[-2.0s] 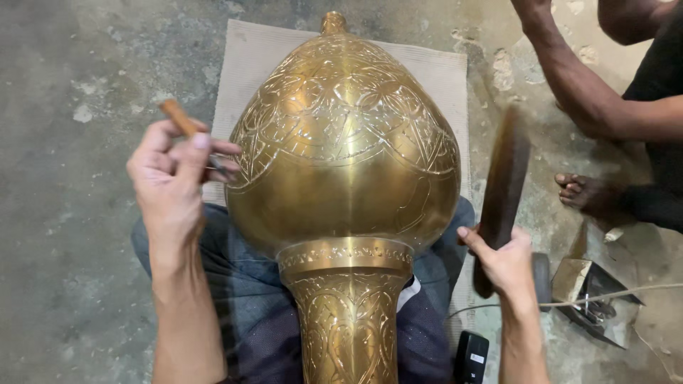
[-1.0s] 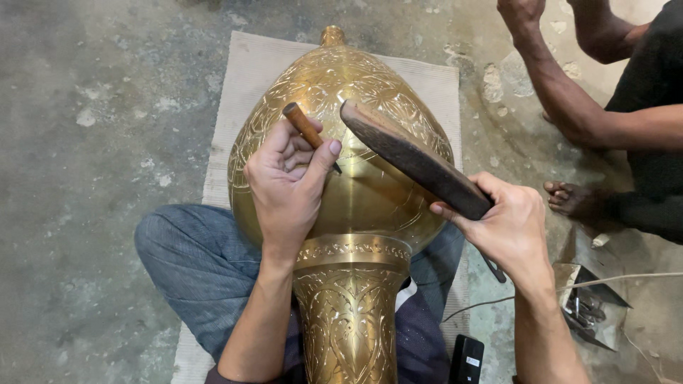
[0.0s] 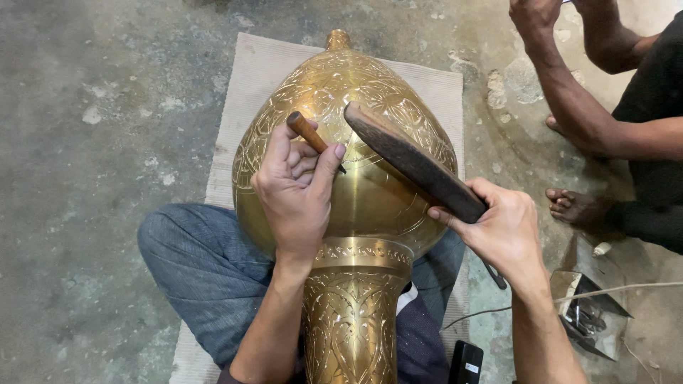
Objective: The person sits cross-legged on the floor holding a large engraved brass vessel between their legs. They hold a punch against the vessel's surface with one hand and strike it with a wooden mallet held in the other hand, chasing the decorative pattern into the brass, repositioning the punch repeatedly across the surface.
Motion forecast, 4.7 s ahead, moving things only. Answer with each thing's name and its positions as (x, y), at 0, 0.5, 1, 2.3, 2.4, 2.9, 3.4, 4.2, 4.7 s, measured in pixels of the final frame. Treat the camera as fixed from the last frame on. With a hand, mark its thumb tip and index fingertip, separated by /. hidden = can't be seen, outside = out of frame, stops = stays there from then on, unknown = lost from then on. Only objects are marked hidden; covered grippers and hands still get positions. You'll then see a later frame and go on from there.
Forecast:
small metal punch with brown shaft: (318, 144) (304, 155) (302, 155) (270, 180) (270, 179) (275, 178) (279, 175) (279, 165) (279, 158)
long flat wooden mallet: (432, 178) (422, 186) (420, 186) (387, 112) (371, 103) (388, 113) (355, 123) (358, 105) (352, 99)
left hand: (338, 142)/(318, 121) (324, 155)/(304, 136) (322, 158)/(300, 138) (294, 174)/(281, 180) (294, 175)/(281, 178) (299, 174)/(281, 180) (302, 171)/(287, 172) (300, 160)/(286, 160) (300, 155)/(283, 143)
right hand: (432, 210)/(452, 192) (422, 222)/(440, 205) (422, 223)/(438, 205) (357, 86)/(357, 86) (347, 84)/(354, 84) (362, 97)/(358, 98) (351, 101)/(348, 96) (357, 96)/(347, 82) (345, 85)/(343, 76)

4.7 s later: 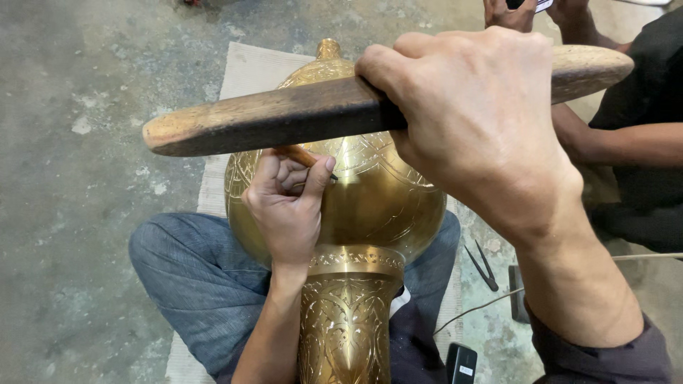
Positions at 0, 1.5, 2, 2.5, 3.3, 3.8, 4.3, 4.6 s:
small metal punch with brown shaft: (306, 160) (296, 161) (295, 156) (299, 148) (310, 138) (318, 135) (331, 138) (334, 138)
long flat wooden mallet: (393, 100) (386, 104) (387, 92) (423, 60) (434, 54) (437, 75) (430, 56) (436, 67)
left hand: (327, 157)/(310, 145) (316, 159)/(299, 150) (316, 152)/(298, 145) (321, 147)/(308, 152) (331, 142)/(319, 144) (338, 146)/(328, 130) (345, 152)/(339, 133) (347, 155)/(344, 127)
right hand: (386, 86)/(385, 78) (376, 94)/(377, 87) (375, 81)/(373, 74) (384, 40)/(402, 34) (426, 32)/(417, 32) (436, 65)/(424, 51) (413, 79)/(426, 48) (415, 89)/(431, 67)

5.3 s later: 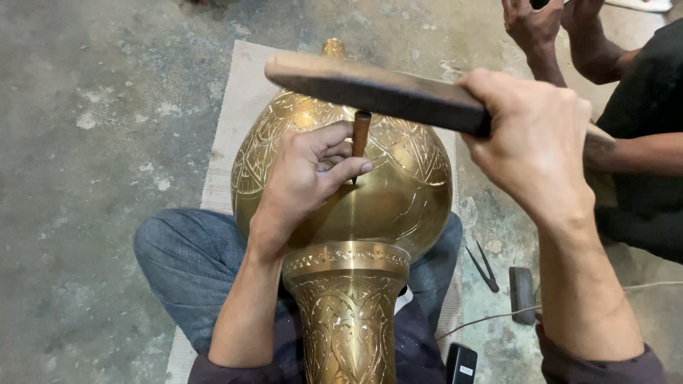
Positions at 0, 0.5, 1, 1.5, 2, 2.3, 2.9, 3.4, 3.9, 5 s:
small metal punch with brown shaft: (359, 146) (359, 148) (363, 148) (361, 150) (362, 149) (362, 149) (370, 159) (389, 163) (392, 167) (387, 161)
long flat wooden mallet: (446, 107) (443, 114) (464, 81) (455, 95) (445, 104) (446, 99) (465, 126) (493, 127) (490, 129) (471, 121)
left hand: (370, 163)/(366, 140) (369, 164)/(368, 134) (373, 162)/(371, 130) (370, 165)/(370, 138) (371, 166)/(371, 130) (370, 165)/(371, 128) (379, 177)/(379, 142) (397, 180)/(399, 155) (402, 185)/(402, 166) (395, 177)/(396, 145)
right hand: (455, 110)/(461, 91) (450, 117)/(461, 92) (453, 111)/(470, 88) (451, 114)/(468, 94) (455, 120)/(467, 100) (456, 121)/(470, 95) (475, 149)/(493, 119) (532, 159)/(537, 124) (531, 161)/(535, 124) (486, 142)/(501, 112)

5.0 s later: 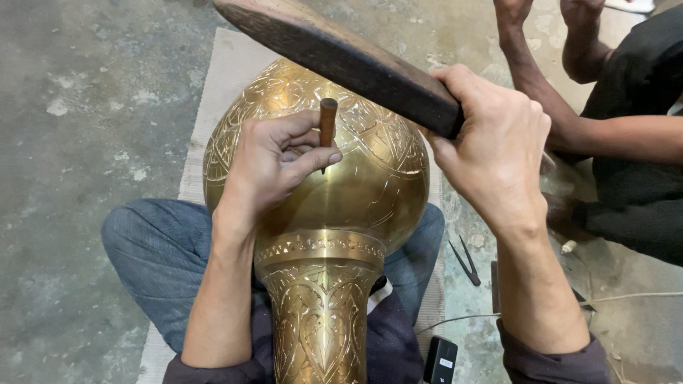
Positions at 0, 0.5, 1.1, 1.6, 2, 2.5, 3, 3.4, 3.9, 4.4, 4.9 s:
small metal punch with brown shaft: (326, 135) (321, 136) (313, 135) (310, 137) (307, 136) (306, 139) (309, 146) (310, 151) (308, 152) stops
long flat wooden mallet: (403, 90) (416, 86) (421, 89) (411, 109) (419, 83) (407, 113) (421, 88) (387, 121) (404, 106) (415, 107) (393, 127)
left hand: (335, 153)/(334, 119) (332, 153)/(331, 121) (324, 152)/(321, 129) (320, 154)/(316, 131) (316, 153)/(312, 125) (316, 157)/(308, 144) (316, 163)/(309, 148) (318, 167)/(313, 155) (317, 169)/(311, 155) (314, 169)/(309, 157) (318, 169)/(315, 146)
right hand: (421, 113)/(432, 78) (413, 105)/(433, 77) (422, 99)/(438, 82) (419, 114)/(427, 81) (411, 108)/(425, 86) (417, 125)/(421, 96) (400, 119)/(409, 88) (406, 132)/(406, 108) (393, 127)/(406, 106) (407, 126)/(427, 115) (404, 131)/(414, 113)

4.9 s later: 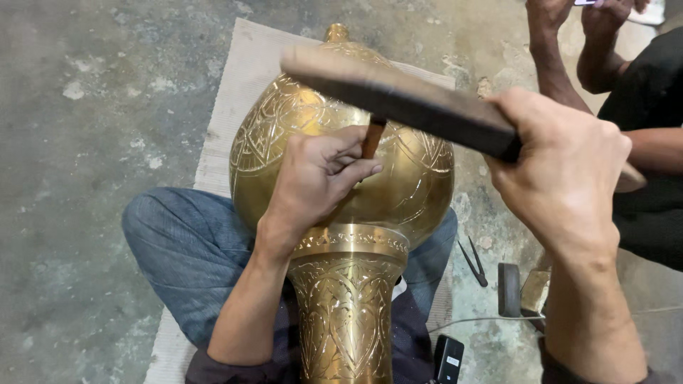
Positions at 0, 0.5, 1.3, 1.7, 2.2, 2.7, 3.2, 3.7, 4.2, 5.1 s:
small metal punch with brown shaft: (369, 148) (377, 154) (385, 156) (389, 152) (390, 152) (386, 147) (379, 146) (370, 151) (356, 164) hidden
long flat wooden mallet: (467, 122) (491, 132) (490, 133) (486, 126) (488, 121) (500, 98) (501, 91) (485, 119) (481, 133) (472, 136)
left hand: (380, 161)/(379, 138) (385, 165)/(385, 160) (389, 164)/(386, 154) (400, 160)/(398, 154) (395, 158)/(396, 131) (397, 161)/(395, 145) (388, 161)/(383, 141) (384, 162)/(374, 157) (377, 169)/(366, 165) (371, 177)/(364, 174)
right hand: (477, 126)/(493, 108) (506, 120)/(508, 110) (514, 109)/(518, 116) (522, 115)/(521, 116) (508, 108)/(516, 98) (509, 103)/(522, 80) (492, 107)/(507, 92) (490, 114)/(494, 91) (491, 124)/(489, 102) (468, 119)/(482, 116)

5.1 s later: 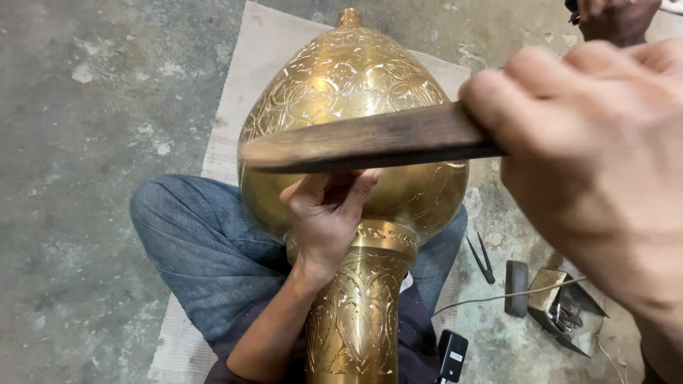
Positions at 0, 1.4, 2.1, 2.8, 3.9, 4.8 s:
small metal punch with brown shaft: hidden (410, 159) (415, 160) (406, 158) (387, 169) (389, 174)
long flat wooden mallet: (486, 130) (523, 148) (531, 148) (512, 145) (510, 112) (477, 136)
left hand: (373, 169)/(365, 166) (411, 180)/(400, 171) (415, 176)/(419, 162) (410, 176)/(418, 141) (394, 180)/(394, 157) (399, 180)/(394, 172)
right hand: (483, 111)/(499, 108) (532, 143)/(544, 129) (533, 144)/(548, 128) (516, 138)/(545, 119) (501, 136)/(515, 121) (501, 137)/(506, 116)

